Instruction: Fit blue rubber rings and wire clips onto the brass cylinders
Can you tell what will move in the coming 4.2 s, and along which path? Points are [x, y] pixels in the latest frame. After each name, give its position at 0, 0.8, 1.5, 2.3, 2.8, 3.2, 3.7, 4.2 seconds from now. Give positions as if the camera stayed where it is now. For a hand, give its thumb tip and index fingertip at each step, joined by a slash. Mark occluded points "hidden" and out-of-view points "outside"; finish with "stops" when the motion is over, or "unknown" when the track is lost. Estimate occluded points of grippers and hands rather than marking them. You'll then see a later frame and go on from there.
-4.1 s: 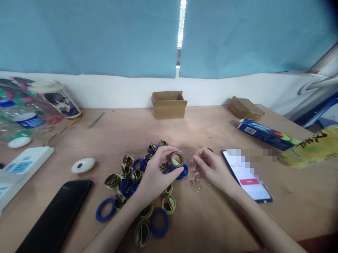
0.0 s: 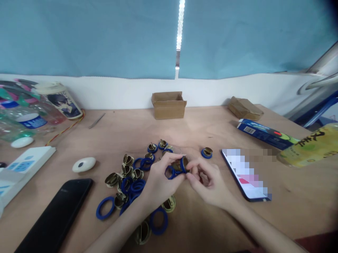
brass cylinder with blue ring: [183, 164] [181, 166] [198, 145] [194, 148] stops
blue rubber ring: hidden hidden hidden [177, 159] [163, 148] [160, 149] [170, 151] [170, 149]
brass cylinder: hidden hidden hidden hidden hidden [172, 159] [180, 152] [180, 158]
left hand: [181, 174]/[183, 159] [182, 172]/[181, 158] [179, 174]/[181, 161] [180, 163]/[177, 152] [165, 152]/[164, 141] [162, 152]/[162, 143] [169, 157]/[171, 145] [172, 153]/[172, 144]
right hand: [187, 174]/[188, 173] [188, 166]/[189, 160] [203, 145]/[202, 149] [194, 157]/[190, 157] [178, 166]/[169, 158] [177, 164]/[172, 160] [186, 151]/[183, 151] [182, 156]/[184, 155]

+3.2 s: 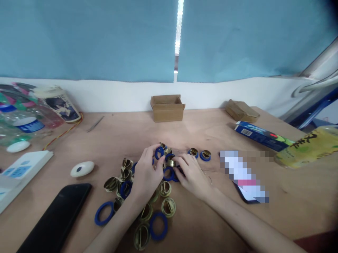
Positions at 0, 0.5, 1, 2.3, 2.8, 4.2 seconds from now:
blue rubber ring: [159, 153] [168, 154] [169, 153] [177, 159] [179, 161] [177, 163]
brass cylinder: [171, 162] [178, 155] [179, 161] [182, 162] [182, 162] [177, 167]
left hand: [161, 155]/[161, 146] [168, 160]/[170, 148] [170, 157]/[170, 147] [175, 162]/[178, 151] [182, 168]/[183, 152] [171, 167]/[174, 163]
right hand: [176, 167]/[171, 163] [185, 154]/[182, 154] [180, 159]/[183, 158] [183, 159]/[185, 159] [185, 159]/[187, 161] [181, 165]/[184, 165]

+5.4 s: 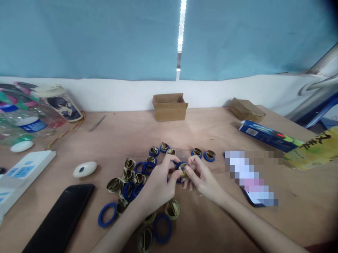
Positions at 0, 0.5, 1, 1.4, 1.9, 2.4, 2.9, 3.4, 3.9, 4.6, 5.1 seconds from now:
brass cylinder: [183, 170] [182, 170] [182, 169] [182, 169] [182, 168] [182, 166] [180, 163] [183, 164] [184, 165] [184, 157] [182, 170]
left hand: [178, 170]/[180, 165] [180, 170]/[180, 163] [179, 170]/[178, 162] [180, 169]/[179, 164] [179, 168]/[178, 165] [181, 166]/[179, 161] [178, 164]/[177, 157] [181, 163]/[180, 158] [180, 166]/[177, 164] [183, 166]/[177, 161] [190, 176]/[188, 160]
right hand: [184, 167]/[188, 168] [184, 166]/[188, 167] [184, 166]/[188, 167] [184, 166]/[189, 166] [184, 165]/[188, 165] [186, 162]/[190, 165] [185, 165]/[189, 162] [186, 165]/[190, 160] [188, 166]/[190, 162] [192, 164]/[190, 161] [193, 168]/[186, 164]

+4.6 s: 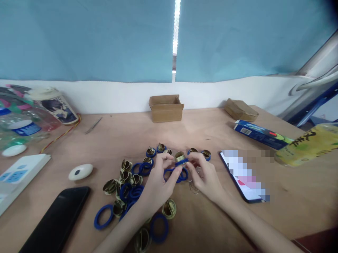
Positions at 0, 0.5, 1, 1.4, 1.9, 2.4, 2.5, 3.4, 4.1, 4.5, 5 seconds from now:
blue rubber ring: [181, 162] [183, 168] [170, 163] [171, 164] [171, 164] [175, 166] [176, 167] [180, 173] stops
brass cylinder: [180, 157] [177, 170] [170, 159] [172, 160] [172, 161] [175, 163] [176, 165] [182, 171] stops
thin wire clip: hidden hidden hidden [189, 182] [189, 180] [191, 163] [191, 163] [189, 162] [189, 167] [188, 163] [187, 158]
left hand: [179, 166]/[173, 161] [186, 175]/[184, 159] [176, 166]/[170, 152] [177, 166]/[173, 154] [177, 166]/[172, 155] [181, 171]/[175, 156] [182, 173]/[176, 156] [186, 180]/[183, 161] stops
right hand: [188, 163]/[186, 160] [188, 167]/[181, 164] [194, 177]/[195, 172] [190, 181]/[191, 182] [192, 176]/[194, 179] [192, 163]/[196, 166] [192, 163]/[195, 165] [193, 162]/[189, 161] [191, 158]/[193, 166] [194, 158]/[187, 160] [196, 155]/[190, 152]

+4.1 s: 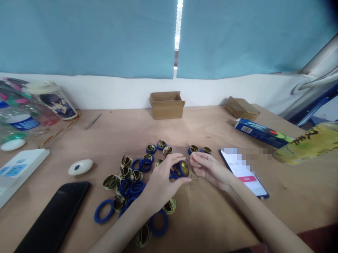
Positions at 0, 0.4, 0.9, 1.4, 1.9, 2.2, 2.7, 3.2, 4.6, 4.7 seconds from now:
thin wire clip: [190, 164] [188, 160] [188, 154] [190, 160] [191, 157] [191, 158] [187, 157] [188, 160] [191, 163] [190, 164]
right hand: [192, 154]/[194, 163] [194, 155]/[188, 156] [197, 152]/[191, 149] [193, 156]/[193, 151] [196, 159]/[187, 147] [198, 163]/[187, 147] [195, 156]/[193, 152] [193, 159]/[189, 161] [193, 158]/[195, 164] [192, 158]/[195, 165]

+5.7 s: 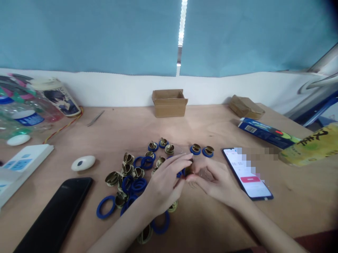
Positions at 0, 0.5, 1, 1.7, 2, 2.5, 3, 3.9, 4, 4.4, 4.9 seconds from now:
blue rubber ring: [183, 171] [187, 171] [187, 171] [187, 170] [186, 171] [185, 172] [182, 168] [189, 171] [189, 171] [190, 175] [184, 166]
left hand: [181, 174]/[193, 165] [181, 178]/[189, 167] [186, 178]/[187, 165] [183, 181]/[187, 180] [183, 178]/[184, 183] [180, 177]/[183, 181] [182, 172]/[177, 165] [194, 180]/[186, 167] [194, 179]/[186, 166] [193, 181]/[188, 167] [187, 173]/[182, 156]
right hand: [186, 178]/[196, 179] [188, 182]/[200, 186] [188, 179]/[200, 174] [192, 183]/[198, 193] [191, 180]/[197, 192] [192, 178]/[193, 187] [190, 176]/[193, 170] [190, 168]/[196, 163] [190, 167]/[196, 163] [191, 168]/[191, 161] [193, 154]/[196, 157]

